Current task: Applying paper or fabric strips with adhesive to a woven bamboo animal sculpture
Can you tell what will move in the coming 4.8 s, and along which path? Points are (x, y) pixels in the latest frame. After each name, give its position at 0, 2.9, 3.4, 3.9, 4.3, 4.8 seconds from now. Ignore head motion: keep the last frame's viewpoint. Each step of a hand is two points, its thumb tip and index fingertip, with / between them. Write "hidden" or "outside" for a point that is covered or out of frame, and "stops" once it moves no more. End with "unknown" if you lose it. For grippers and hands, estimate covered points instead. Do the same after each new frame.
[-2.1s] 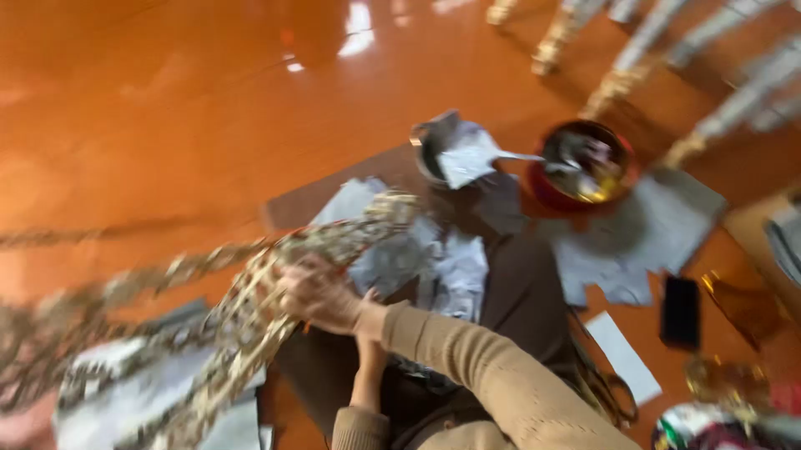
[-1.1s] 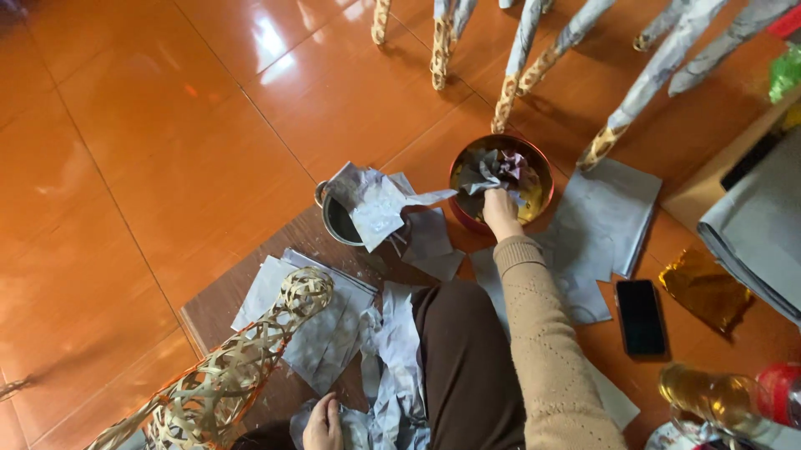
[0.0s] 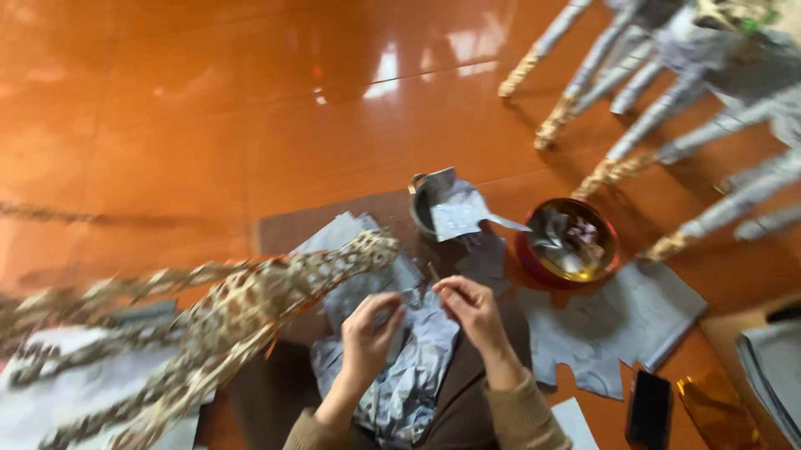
thin bamboo strip: (432, 273) hidden hidden (291, 435) (347, 358) (315, 375)

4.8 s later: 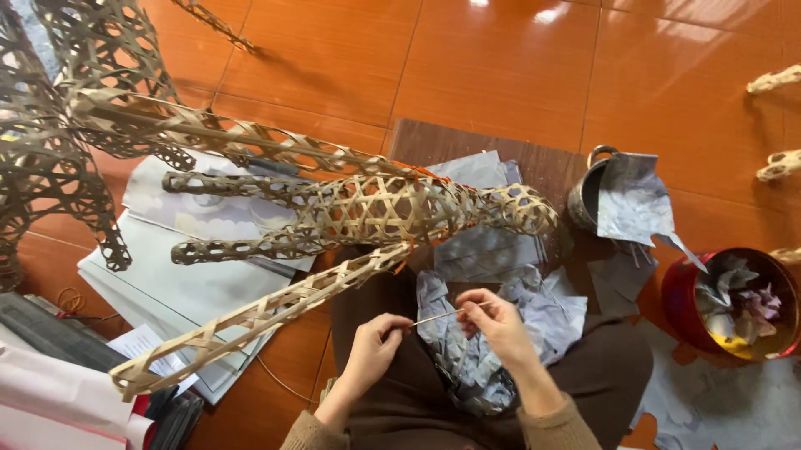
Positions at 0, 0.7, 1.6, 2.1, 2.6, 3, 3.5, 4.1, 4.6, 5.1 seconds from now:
small woven bamboo animal frame: (382, 210) (389, 180) (388, 177) (384, 180) (386, 180) (385, 183) (382, 181) (378, 180) (390, 173) (388, 170)
thin bamboo strip: (441, 315) (365, 251) (382, 185) (375, 201) (386, 187) (386, 190) (383, 186) (378, 184) hidden hidden
left hand: (400, 328)/(412, 321) (352, 266)/(355, 261) (360, 185)/(361, 181) (355, 197)/(356, 183) (360, 198)/(362, 183) (360, 202)/(362, 185) (353, 203)/(358, 184) (353, 193)/(352, 192) (355, 199)/(351, 198) (383, 179)/(379, 173)
right hand: (463, 309)/(456, 300) (390, 198)/(385, 188) (406, 189)/(401, 182) (419, 193)/(411, 193) (421, 187)/(416, 184) (415, 190)/(410, 188) (408, 178)/(404, 183) (401, 174)/(398, 178) (401, 174)/(399, 177) (394, 172)/(393, 175)

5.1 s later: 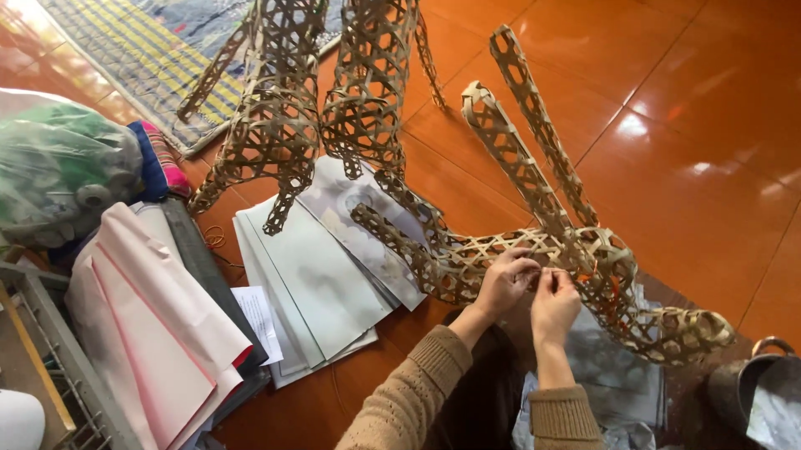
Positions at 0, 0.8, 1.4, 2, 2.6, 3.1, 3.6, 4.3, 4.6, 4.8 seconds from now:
small woven bamboo animal frame: (526, 260) (535, 257) (537, 253) (532, 252) (537, 252) stops
left hand: (537, 273)/(537, 266) (537, 269)/(539, 264) (537, 266)/(538, 265) (532, 263)/(532, 264) (540, 260)/(537, 257) (540, 261)/(536, 257) (540, 261)/(535, 259) (546, 261)/(537, 261) stops
right hand: (550, 270)/(546, 273) (522, 292)/(545, 271) (569, 260)/(587, 253) (572, 261)/(587, 247) (563, 281)/(575, 266) (562, 283)/(573, 268) (560, 271)/(571, 264) (561, 278)/(568, 267) stops

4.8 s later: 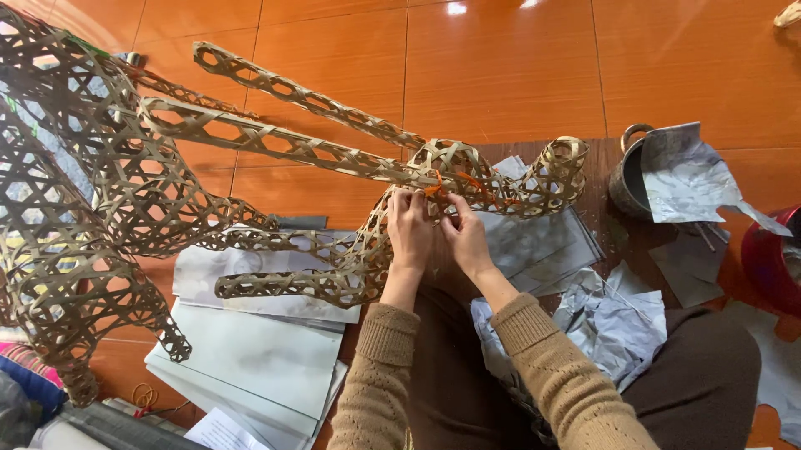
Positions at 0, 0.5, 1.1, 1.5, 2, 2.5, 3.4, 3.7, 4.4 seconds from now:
small woven bamboo animal frame: (413, 202) (414, 207) (418, 220) (457, 241) (472, 260) (453, 247) (445, 240) stops
thin bamboo strip: (595, 278) (595, 278) (608, 266) (633, 262) (678, 254) (485, 229) (455, 232) (453, 232) (447, 235)
left hand: (421, 203)/(423, 203) (429, 207)/(429, 211) (404, 220)/(407, 221) (444, 238)/(438, 211) (453, 264)/(447, 238) (429, 248)/(416, 238) (437, 235)/(422, 226) stops
right hand: (445, 218)/(441, 197) (448, 224)/(447, 197) (613, 268)/(609, 264) (635, 303)/(635, 303) (720, 276)/(717, 282) (506, 235)/(504, 233) (484, 237)/(476, 246) (482, 239)/(478, 246) (475, 248)/(475, 252)

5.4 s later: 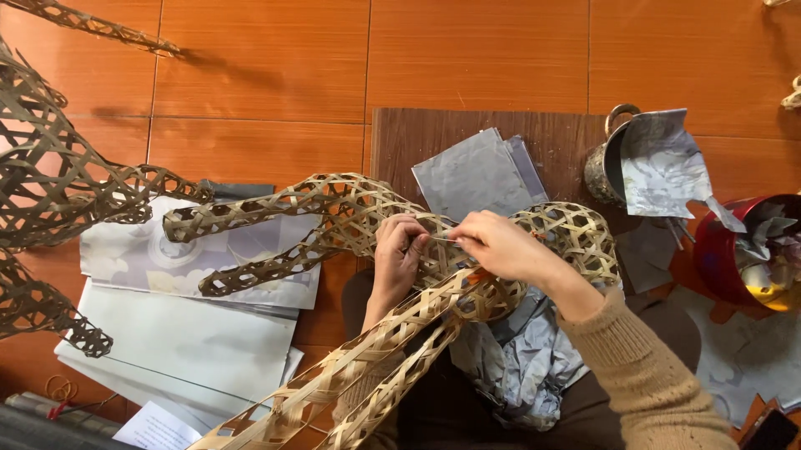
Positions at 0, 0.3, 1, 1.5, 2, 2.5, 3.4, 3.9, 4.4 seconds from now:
left hand: (428, 234)/(425, 234) (431, 238)/(426, 237) (438, 246)/(424, 247) (441, 248)/(430, 245) (447, 255)/(432, 254) (445, 257)/(431, 256) (439, 240)/(439, 237) (437, 240)/(449, 240) (441, 321)/(446, 287)
right hand: (463, 240)/(451, 245) (463, 251)/(449, 257) (471, 259)/(472, 263) (458, 253)/(465, 258) (468, 254)/(474, 257) (469, 258)/(471, 261) (467, 257)/(473, 256) (470, 254)/(476, 250) (476, 205)/(478, 199)

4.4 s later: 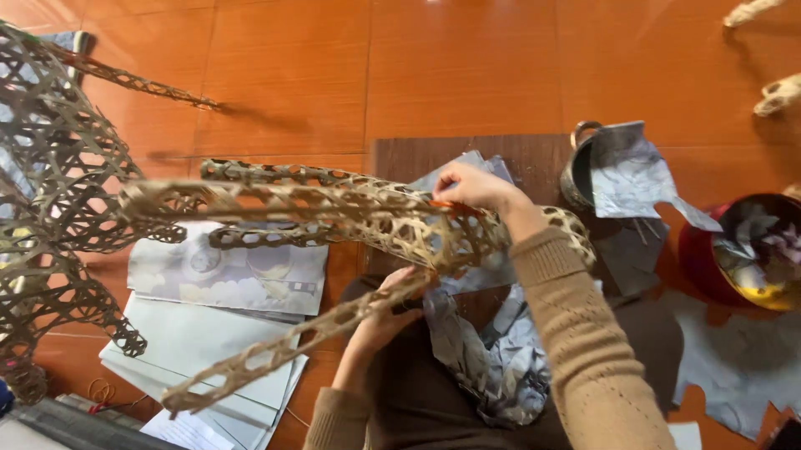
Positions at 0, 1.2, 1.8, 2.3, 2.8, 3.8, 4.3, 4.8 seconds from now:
small woven bamboo animal frame: (400, 228) (398, 254) (398, 258) (389, 249) (388, 244) (397, 238) (398, 246) (406, 242)
grey patterned paper sheet with torn tail: (631, 172) (650, 188) (629, 189) (611, 190) (462, 223) (444, 238) (455, 240) (461, 228)
left hand: (415, 305)/(416, 273) (437, 289)/(436, 274) (446, 293)/(441, 278) (442, 295)/(438, 279) (449, 301)/(445, 280) (392, 228)/(389, 224) (389, 225)/(387, 228) (393, 221)/(392, 226)
right hand: (438, 202)/(441, 198) (690, 199)/(715, 191) unknown

